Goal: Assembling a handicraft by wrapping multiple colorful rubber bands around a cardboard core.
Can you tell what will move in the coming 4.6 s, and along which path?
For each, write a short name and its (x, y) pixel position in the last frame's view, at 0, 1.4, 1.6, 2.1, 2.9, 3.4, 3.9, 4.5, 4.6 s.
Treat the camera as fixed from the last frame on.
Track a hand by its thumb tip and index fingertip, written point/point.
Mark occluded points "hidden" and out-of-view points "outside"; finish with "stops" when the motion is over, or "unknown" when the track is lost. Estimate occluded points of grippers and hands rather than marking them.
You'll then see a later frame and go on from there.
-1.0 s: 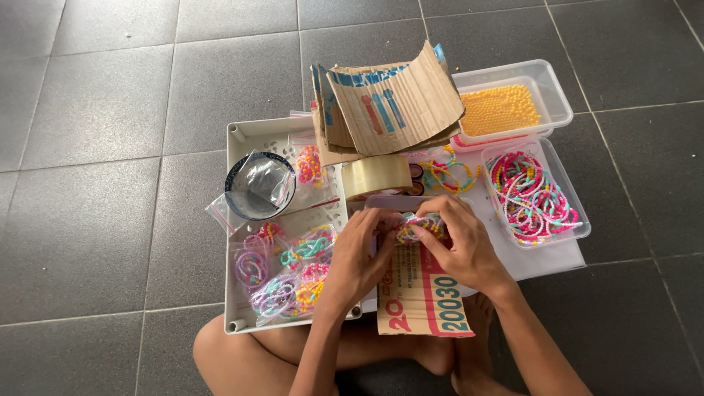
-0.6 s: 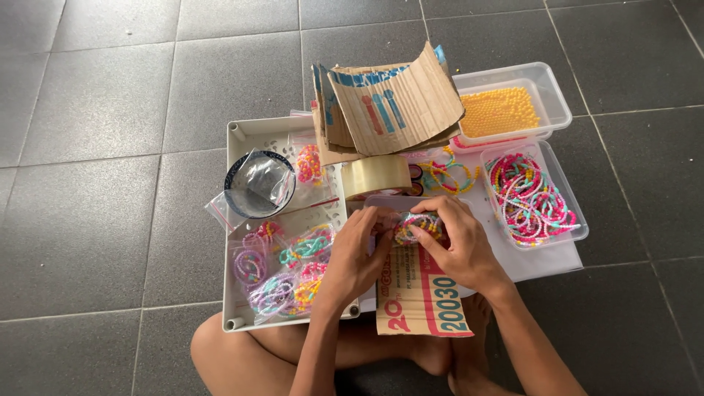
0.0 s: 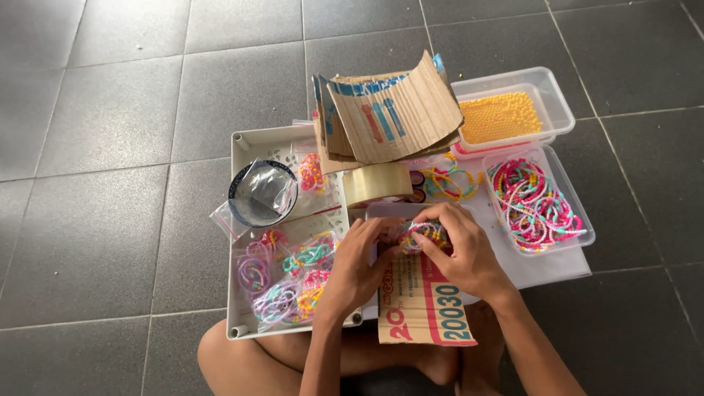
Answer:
left hand: (398, 249)/(404, 224) (395, 244)/(396, 210) (393, 244)/(396, 210) (396, 244)/(399, 211) (395, 242)/(401, 213) (394, 242)/(401, 213) (393, 236)/(406, 210) (394, 241)/(396, 209) (394, 241)/(395, 207)

